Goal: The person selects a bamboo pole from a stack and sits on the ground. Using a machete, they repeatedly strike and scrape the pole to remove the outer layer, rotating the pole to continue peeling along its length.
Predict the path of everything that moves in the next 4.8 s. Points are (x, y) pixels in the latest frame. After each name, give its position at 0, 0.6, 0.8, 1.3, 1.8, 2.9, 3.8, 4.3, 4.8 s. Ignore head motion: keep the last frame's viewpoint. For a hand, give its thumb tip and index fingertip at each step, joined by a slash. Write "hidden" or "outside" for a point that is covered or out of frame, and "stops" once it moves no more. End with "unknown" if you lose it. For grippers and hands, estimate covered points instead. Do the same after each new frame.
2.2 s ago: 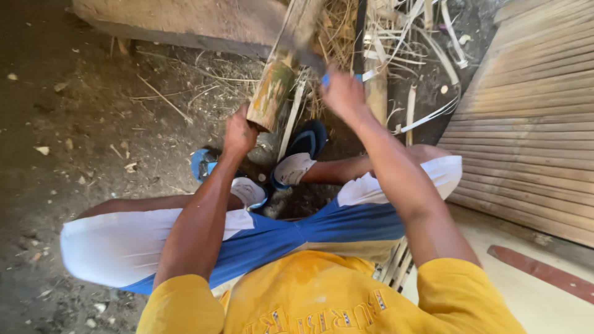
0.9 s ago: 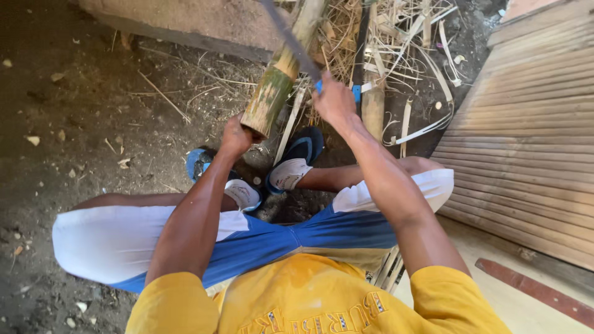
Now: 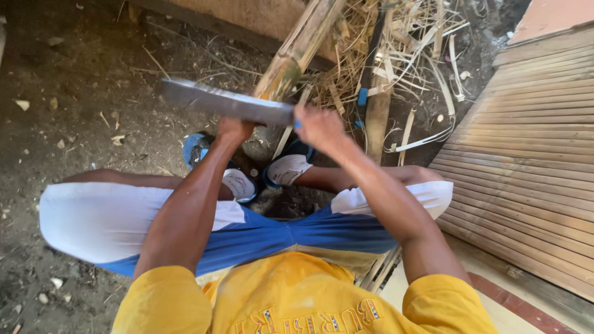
green bamboo pole: (294, 54) (295, 47) (291, 46) (309, 28) (311, 29) (258, 36) (238, 75) (235, 73) (222, 74)
machete with blue handle: (239, 106) (268, 52) (329, 24) (287, 41) (315, 33) (278, 37) (299, 13) (273, 27) (259, 28)
left hand: (255, 114)/(257, 100) (250, 105)/(251, 92) (250, 110)/(251, 93) (247, 111)/(248, 95) (269, 82)/(266, 53) (248, 83)/(215, 55) (216, 130)/(199, 100) (218, 128)/(197, 92) (207, 127)/(178, 89)
right hand: (304, 119)/(310, 111) (313, 98)/(319, 87) (338, 80)/(348, 70) (324, 86)/(330, 77) (328, 91)/(342, 80) (305, 83)/(318, 73) (316, 69)/(329, 64) (301, 77)/(317, 76) (287, 80)/(303, 82)

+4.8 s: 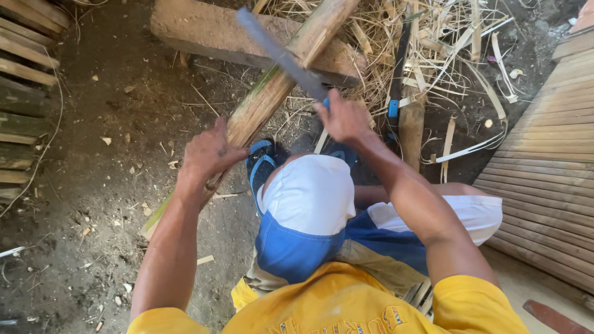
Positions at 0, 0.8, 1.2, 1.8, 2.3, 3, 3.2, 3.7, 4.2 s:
green bamboo pole: (257, 108) (262, 103) (262, 104) (265, 103) (263, 109) (263, 113) (262, 116) (269, 105) (271, 103)
machete with blue handle: (288, 63) (291, 81) (288, 73) (383, 41) (305, 59) (306, 68) (283, 108) (290, 76) (336, 64)
left hand: (246, 156)/(221, 124) (249, 154)/(223, 112) (251, 149)/(229, 116) (252, 153)/(231, 116) (257, 151)/(233, 121) (258, 153)/(232, 118) (259, 151)/(233, 118) (260, 150)/(234, 124) (263, 152)/(236, 130)
right hand: (316, 106)/(331, 106) (331, 102)/(347, 102) (321, 112)/(334, 115) (375, 75)/(379, 90) (327, 105)/(342, 110) (329, 105)/(345, 109) (322, 132)/(338, 123) (323, 115)/(340, 113) (348, 98)/(362, 100)

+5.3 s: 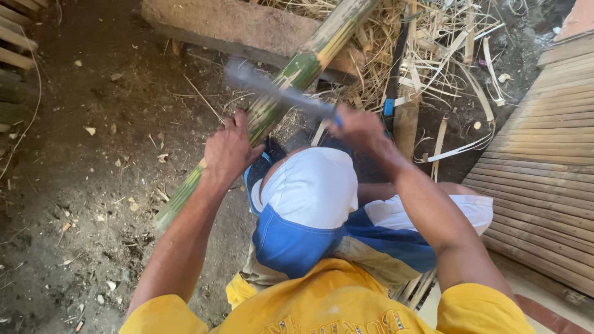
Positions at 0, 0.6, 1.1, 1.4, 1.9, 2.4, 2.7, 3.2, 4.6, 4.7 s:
green bamboo pole: (266, 108) (266, 104) (264, 106) (271, 102) (276, 105) (271, 113) (269, 125) (256, 117) (259, 106) (264, 103)
machete with blue handle: (286, 95) (344, 59) (294, 94) (362, 54) (287, 92) (362, 52) (285, 110) (300, 82) (320, 71) (384, 47)
right hand: (330, 113)/(344, 112) (367, 103)/(375, 110) (340, 110)/(354, 109) (375, 90)/(384, 101) (329, 120)/(346, 116) (370, 89)/(383, 92) (342, 128)/(348, 116) (332, 124)/(345, 117) (344, 108)/(356, 109) (376, 91)/(382, 102)

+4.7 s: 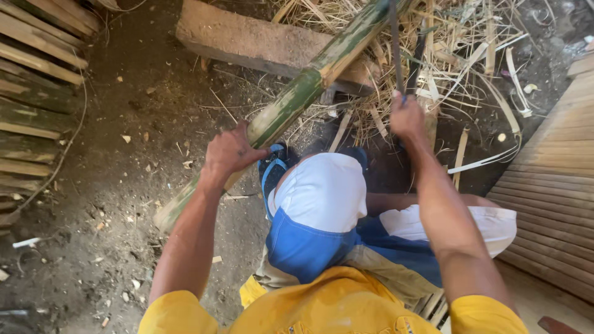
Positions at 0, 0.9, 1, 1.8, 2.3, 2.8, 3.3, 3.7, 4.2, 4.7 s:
machete with blue handle: (396, 54) (326, 80) (288, 119) (338, 71) (302, 101) (321, 75) (324, 78) (328, 73) (311, 84) (377, 59)
right hand: (389, 97)/(395, 108) (350, 119)/(362, 123) (333, 139)/(347, 133) (351, 114)/(363, 117) (343, 121)/(356, 120) (340, 114)/(352, 113) (350, 117)/(362, 120) (350, 116)/(363, 117) (341, 120)/(354, 118) (369, 98)/(374, 109)

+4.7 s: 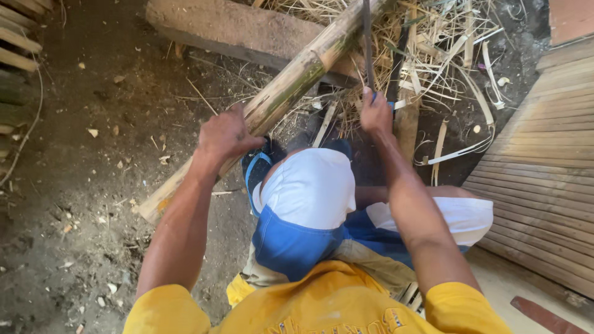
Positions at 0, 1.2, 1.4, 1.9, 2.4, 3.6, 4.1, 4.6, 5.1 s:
green bamboo pole: (265, 107) (269, 109) (267, 109) (280, 99) (266, 113) (250, 133) (248, 141) (249, 144) (247, 148)
machete with blue handle: (368, 51) (369, 54) (298, 95) (355, 57) (353, 57) (273, 79) (292, 56) (309, 53) (339, 42)
left hand: (261, 146)/(236, 117) (262, 149)/(240, 112) (263, 147)/(240, 105) (291, 123)/(266, 88) (274, 138)/(253, 94) (259, 156)/(232, 130) (251, 168)/(228, 134) stops
right hand: (359, 91)/(364, 103) (366, 91)/(373, 104) (336, 127)/(350, 124) (358, 105)/(371, 109) (358, 109)/(375, 103) (303, 117)/(321, 107) (326, 86)/(341, 78) (320, 83)/(341, 79) (351, 79)/(368, 79)

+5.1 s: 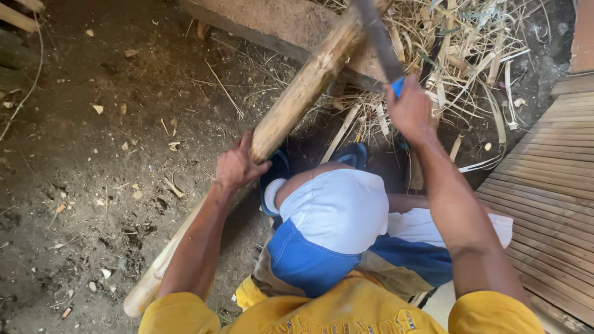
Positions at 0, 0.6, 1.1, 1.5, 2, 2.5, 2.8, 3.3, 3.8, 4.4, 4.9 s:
green bamboo pole: (265, 141) (264, 129) (267, 127) (261, 131) (260, 130) (258, 129) (267, 134) (261, 132) (261, 132) (257, 136) (257, 135)
machete with blue handle: (382, 46) (304, 103) (398, 39) (326, 66) (327, 65) (315, 98) (369, 49) (316, 67) (332, 63) (365, 52) (317, 69)
left hand: (267, 165)/(248, 126) (272, 151)/(244, 124) (272, 149)/(247, 123) (272, 148)/(246, 127) (268, 149)/(245, 128) (264, 146)/(242, 126) (271, 155)/(249, 121) (269, 152)/(245, 123) (271, 152)/(245, 124) (268, 151)/(242, 126) (267, 150)/(242, 127)
right hand: (387, 88)/(403, 91) (336, 126)/(357, 117) (391, 74)/(403, 82) (347, 103)/(371, 98) (348, 104)/(371, 105) (347, 118)/(367, 113) (379, 89)/(401, 82) (338, 114)/(359, 109) (355, 105)/(376, 107) (372, 83)/(388, 86) (343, 104)/(364, 98)

